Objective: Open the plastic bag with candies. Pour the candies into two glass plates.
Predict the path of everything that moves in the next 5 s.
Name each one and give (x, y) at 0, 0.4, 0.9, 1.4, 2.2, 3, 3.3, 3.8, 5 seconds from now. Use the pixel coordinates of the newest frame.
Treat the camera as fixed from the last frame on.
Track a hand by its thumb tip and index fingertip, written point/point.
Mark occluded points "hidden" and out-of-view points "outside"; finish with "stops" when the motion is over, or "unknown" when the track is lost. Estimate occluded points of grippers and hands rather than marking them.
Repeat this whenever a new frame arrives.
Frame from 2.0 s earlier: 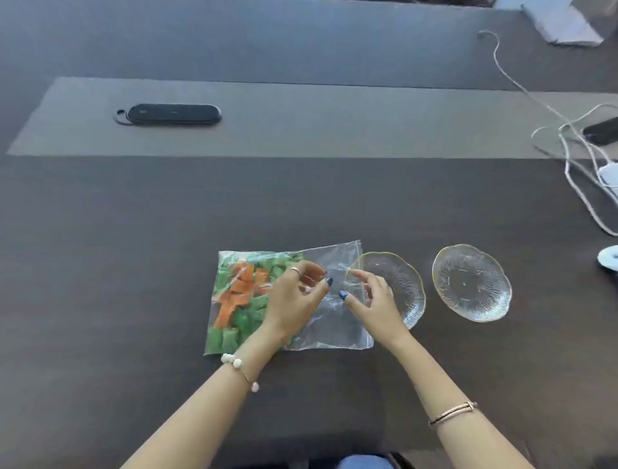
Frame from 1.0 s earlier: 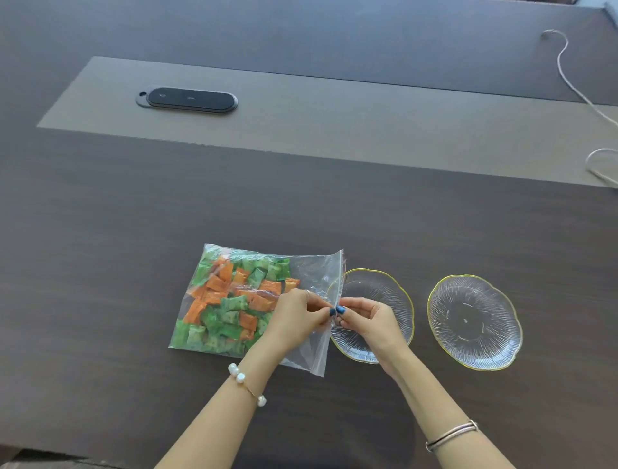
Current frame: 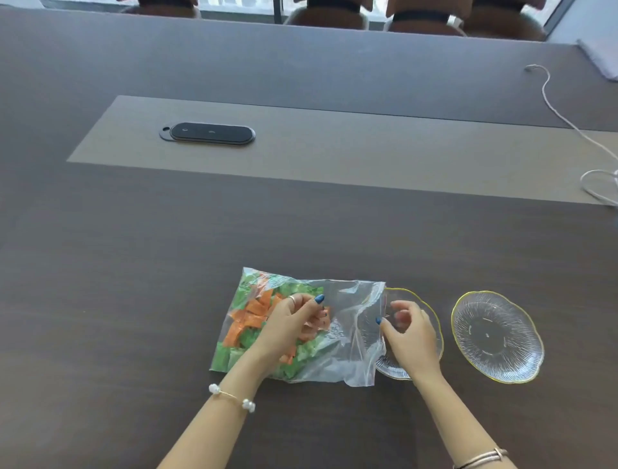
clear plastic zip bag: (301, 329) (301, 328) (318, 325) (368, 322) (354, 316) (383, 303) (483, 309) (545, 310) (506, 316)
orange and green wrapped candies: (270, 324) (276, 326) (285, 326) (364, 327) (377, 331) (410, 337) (438, 329) (487, 332) (444, 334)
left hand: (318, 304)/(322, 311) (245, 301)/(236, 301) (263, 276)/(269, 282) (314, 264)/(323, 272) (293, 246)/(299, 261) (296, 247)/(298, 263) (390, 244)/(405, 253) (558, 254)/(554, 263) (429, 343)/(427, 301)
right hand: (380, 319)/(385, 312) (351, 312)/(352, 331) (408, 302)/(390, 300) (441, 306)/(424, 307) (432, 293)/(418, 292) (501, 271)/(481, 271) (595, 288)/(576, 286) (583, 311)/(577, 316) (560, 318)/(556, 321)

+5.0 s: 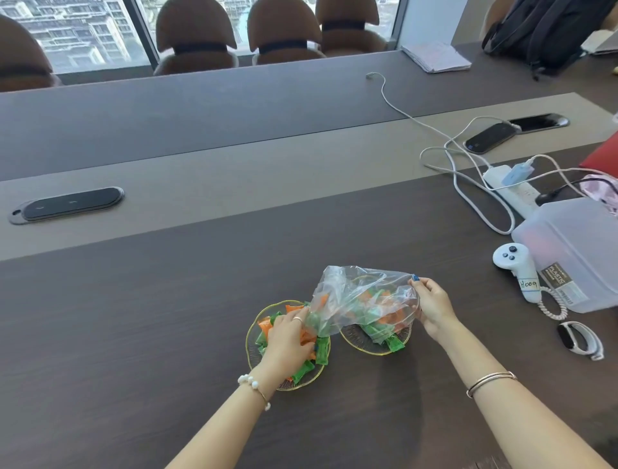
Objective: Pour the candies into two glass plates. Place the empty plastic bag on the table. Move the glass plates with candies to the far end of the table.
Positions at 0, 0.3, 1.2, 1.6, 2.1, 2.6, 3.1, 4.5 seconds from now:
clear plastic zip bag: (363, 297) (364, 294) (351, 248) (341, 261) (177, 280) (79, 367) stops
gold-rimmed glass plate: (288, 345) (288, 345) (288, 345) (288, 345) (288, 345) (288, 345) (288, 345) (259, 273)
gold-rimmed glass plate: (375, 319) (375, 319) (375, 319) (375, 319) (375, 319) (375, 319) (375, 319) (333, 250)
orange and green wrapped candies: (333, 329) (332, 328) (328, 333) (328, 333) (328, 333) (328, 333) (328, 333) (297, 262)
left hand: (314, 344)/(308, 305) (305, 313)/(309, 320) (352, 223)/(345, 246) (290, 245)/(286, 263) (68, 312)/(84, 312) outside (18, 371)/(9, 348) (225, 299)/(226, 289)
right hand: (411, 281)/(408, 285) (412, 280)/(407, 283) (405, 264)/(399, 268) (414, 258)/(410, 262) (262, 257)/(259, 249) (160, 349)/(153, 340) (168, 331)/(184, 322) (360, 263)/(359, 259)

